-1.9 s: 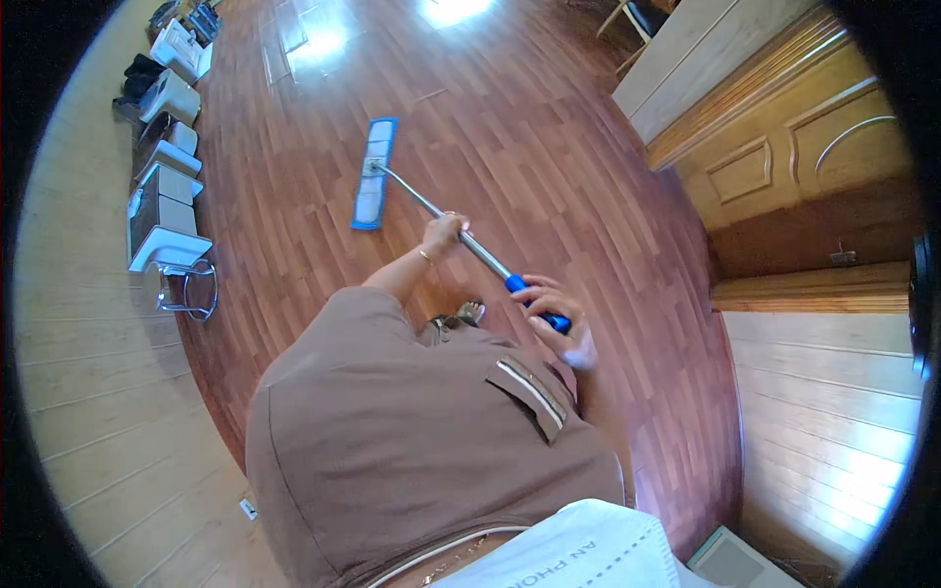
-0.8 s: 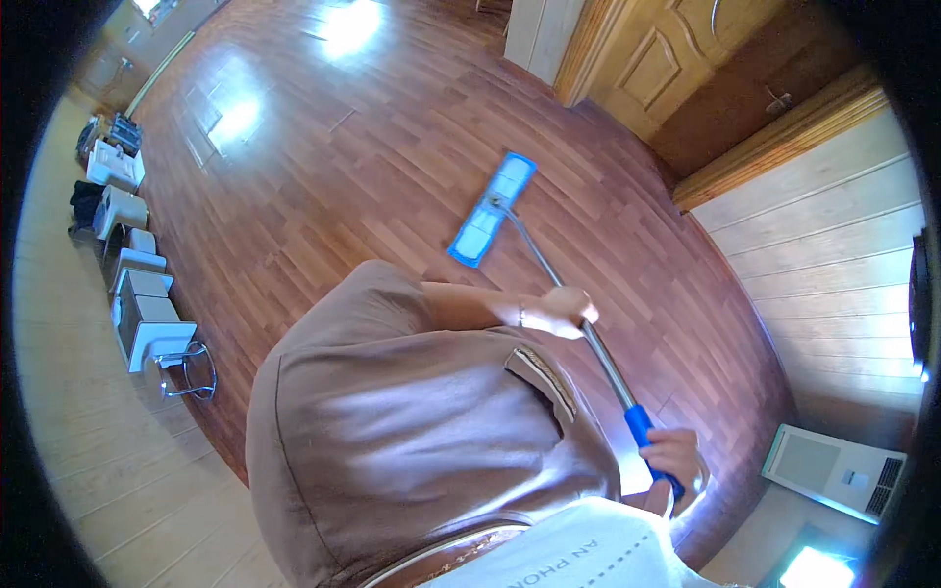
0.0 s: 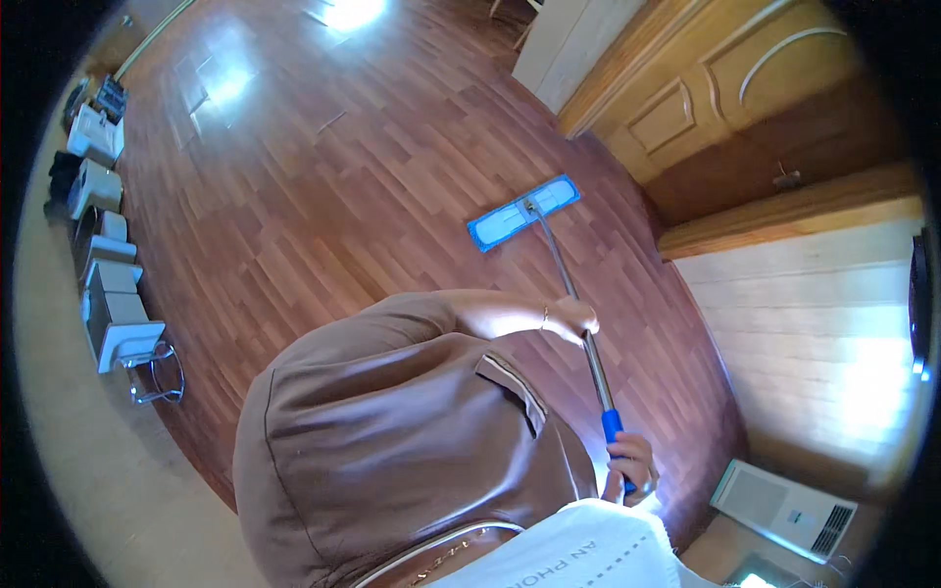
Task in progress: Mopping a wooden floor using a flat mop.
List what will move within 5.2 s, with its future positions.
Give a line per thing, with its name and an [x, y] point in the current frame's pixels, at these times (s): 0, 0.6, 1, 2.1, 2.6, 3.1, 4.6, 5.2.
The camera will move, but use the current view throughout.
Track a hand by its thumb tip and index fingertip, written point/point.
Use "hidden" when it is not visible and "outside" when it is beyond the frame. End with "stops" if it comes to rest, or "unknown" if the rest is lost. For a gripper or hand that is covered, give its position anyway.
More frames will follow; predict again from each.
blue flat mop with metal handle: [569, 287] [505, 143] [473, 106] [434, 135] [476, 165] [531, 240] [653, 501] [638, 501]
left hand: [579, 344]/[579, 334] [528, 193]/[521, 178] [487, 143]/[476, 140] [486, 134]/[481, 132] [459, 190]/[442, 191] [494, 297]/[488, 287] [659, 531]/[662, 532] [631, 579]/[630, 577]
right hand: [609, 468]/[616, 464] [546, 239]/[555, 232] [532, 161]/[542, 144] [401, 163]/[411, 158] [442, 187]/[456, 186] [508, 235]/[523, 238] [632, 477]/[634, 479] [604, 459]/[611, 466]

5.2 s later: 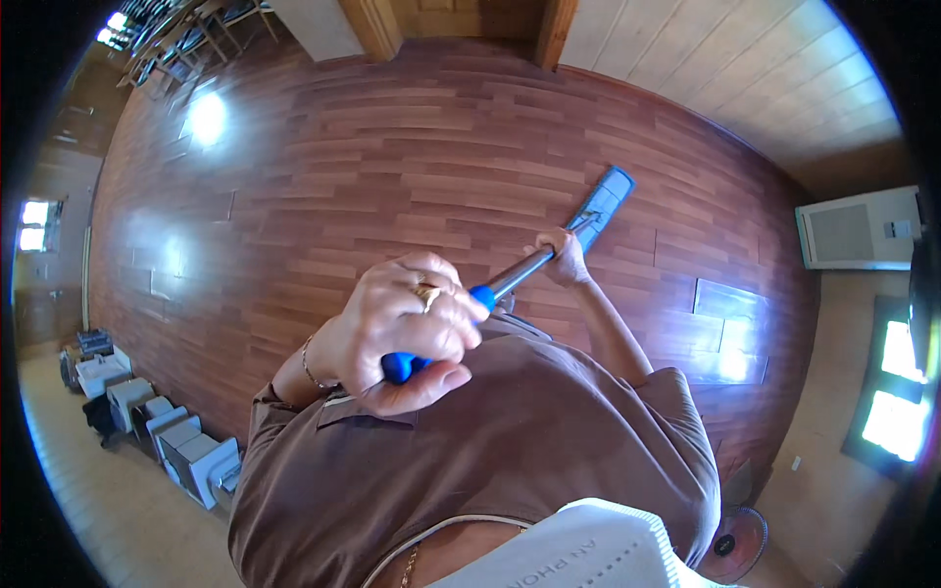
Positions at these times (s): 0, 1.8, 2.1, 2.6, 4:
blue flat mop with metal handle: [541, 257] [383, 425] [518, 439] [627, 451] [419, 505]
left hand: [462, 367]/[446, 361] outside outside [578, 549]/[574, 547] outside
right hand: [526, 253]/[546, 255] [386, 383]/[389, 379] [497, 385]/[500, 378] [610, 403]/[615, 403] [432, 430]/[454, 424]

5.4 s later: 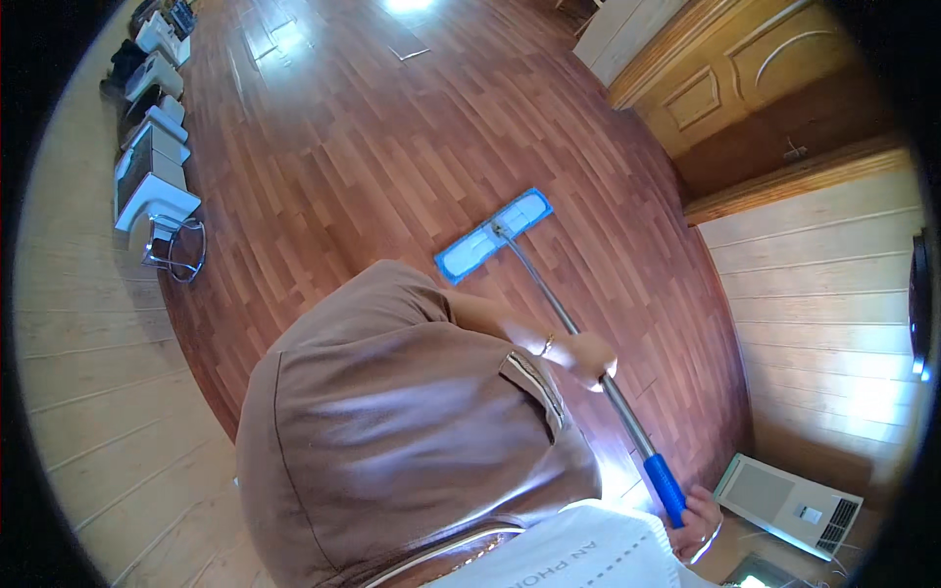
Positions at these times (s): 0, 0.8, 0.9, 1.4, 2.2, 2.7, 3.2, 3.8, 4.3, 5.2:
blue flat mop with metal handle: [568, 322] [456, 214] [424, 216] [320, 267] [511, 275] [538, 233] [475, 131] [364, 92] [275, 127] [272, 154]
left hand: [594, 387]/[592, 380] [476, 224]/[473, 220] [448, 225]/[446, 223] [344, 264]/[339, 270] [515, 291]/[510, 285] [570, 312]/[568, 307] [515, 193]/[514, 186] [404, 135]/[404, 130] [322, 153]/[323, 151] [322, 182]/[320, 180]
right hand: [669, 514]/[682, 515] [554, 283]/[558, 283] [521, 271]/[527, 269] [384, 257]/[380, 264] [680, 407]/[663, 368] [640, 404]/[647, 385] [553, 202]/[553, 211] [390, 137]/[393, 123] [310, 140]/[314, 133] [329, 167]/[317, 162]

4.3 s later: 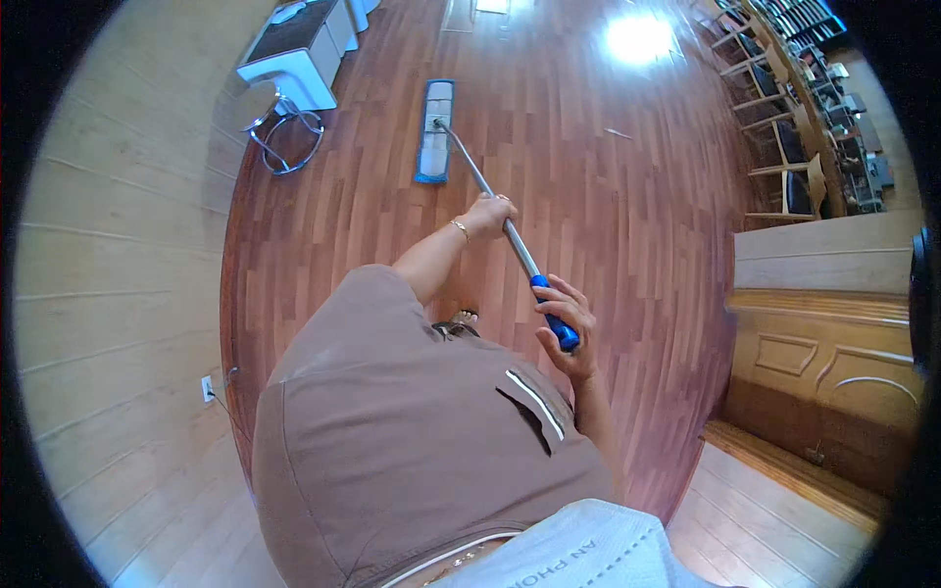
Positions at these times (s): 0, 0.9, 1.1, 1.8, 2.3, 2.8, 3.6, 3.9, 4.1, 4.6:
blue flat mop with metal handle: [485, 188] [470, 245] [515, 301] [544, 501] [473, 526] [331, 401] [213, 381] [211, 409] [209, 431] [191, 421]
left hand: [501, 227]/[503, 228] [486, 276]/[485, 272] [522, 330]/[520, 324] [529, 508]/[532, 506] [477, 546]/[483, 543] [404, 429]/[401, 424] [254, 350]/[253, 349] [263, 370]/[260, 369] [278, 390]/[272, 386] [241, 420]/[253, 396]
right hand: [536, 327]/[541, 308] [541, 409]/[536, 396] [547, 490]/[554, 468] outside outside outside [211, 490]/[218, 475] [203, 535]/[208, 524] [185, 558]/[185, 547] [166, 502]/[160, 497]

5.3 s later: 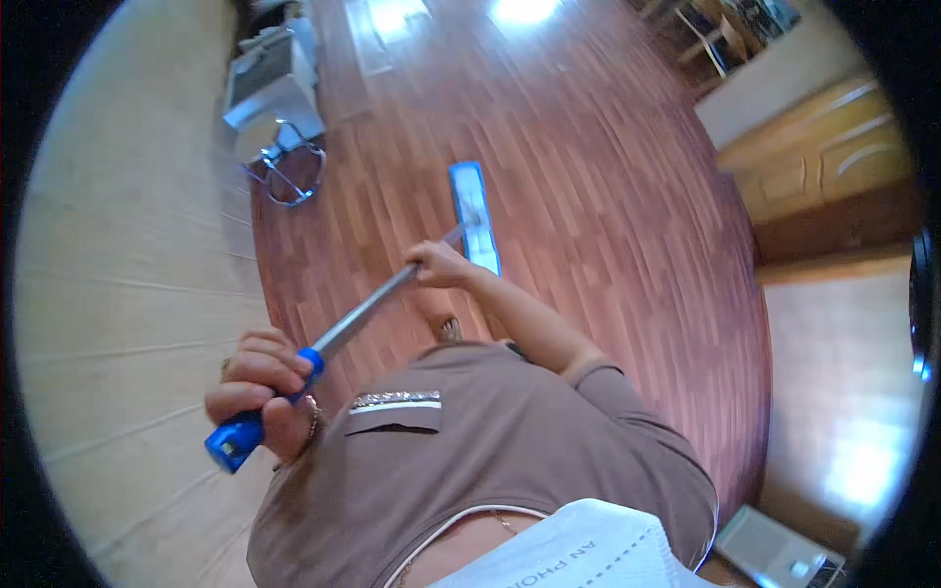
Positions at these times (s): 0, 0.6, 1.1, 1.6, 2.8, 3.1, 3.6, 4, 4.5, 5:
blue flat mop with metal handle: [401, 276] [499, 338] [588, 510] [555, 583] [580, 555] [593, 533] [565, 526] [558, 521] [602, 503] [598, 521]
left hand: [272, 409]/[260, 387] [334, 473]/[317, 438] outside outside outside outside outside outside outside/[582, 573] [621, 541]/[632, 536]
right hand: [408, 278]/[413, 269] [469, 318]/[477, 317] [555, 457]/[560, 460] [535, 533]/[534, 542] [576, 510]/[578, 518] [585, 478]/[588, 486] [535, 450]/[547, 449] [530, 451]/[534, 445] [570, 460]/[575, 461] [574, 494]/[576, 502]

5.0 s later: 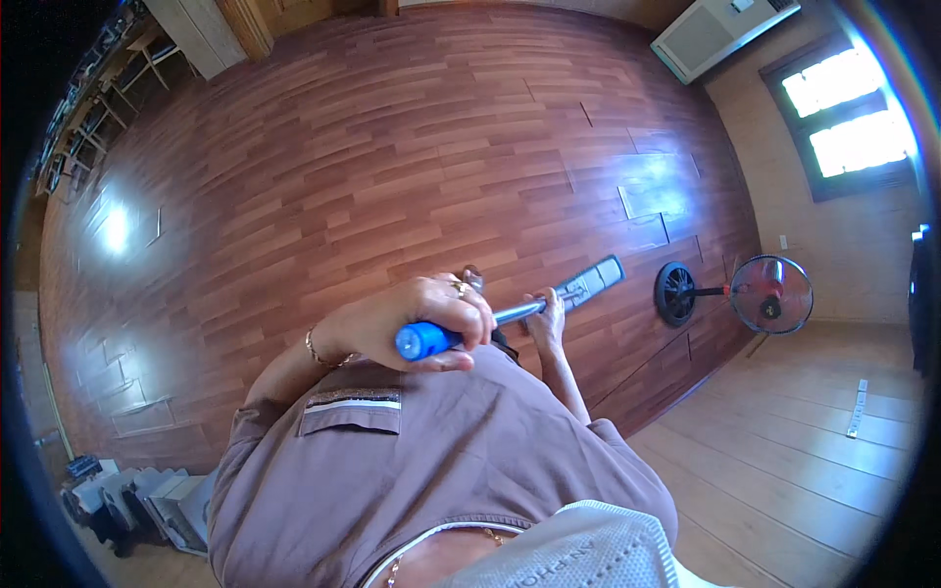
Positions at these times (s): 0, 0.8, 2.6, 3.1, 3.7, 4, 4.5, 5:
blue flat mop with metal handle: [529, 309] [548, 159] [422, 150] [362, 222] [324, 346] [354, 376] [431, 418] [408, 463]
left hand: [468, 372]/[465, 353] [555, 169]/[553, 150] [442, 169]/[426, 178] [380, 225]/[375, 234] [345, 313]/[346, 322] [366, 343]/[367, 349] [420, 379]/[423, 396] [389, 432]/[403, 438]
right hand: [524, 299]/[536, 296] [533, 176]/[541, 173] [638, 12]/outside [554, 68]/[545, 47] [426, 120]/[367, 118] [393, 31]/[343, 52] [448, 174]/[399, 175] [388, 368]/[370, 350]

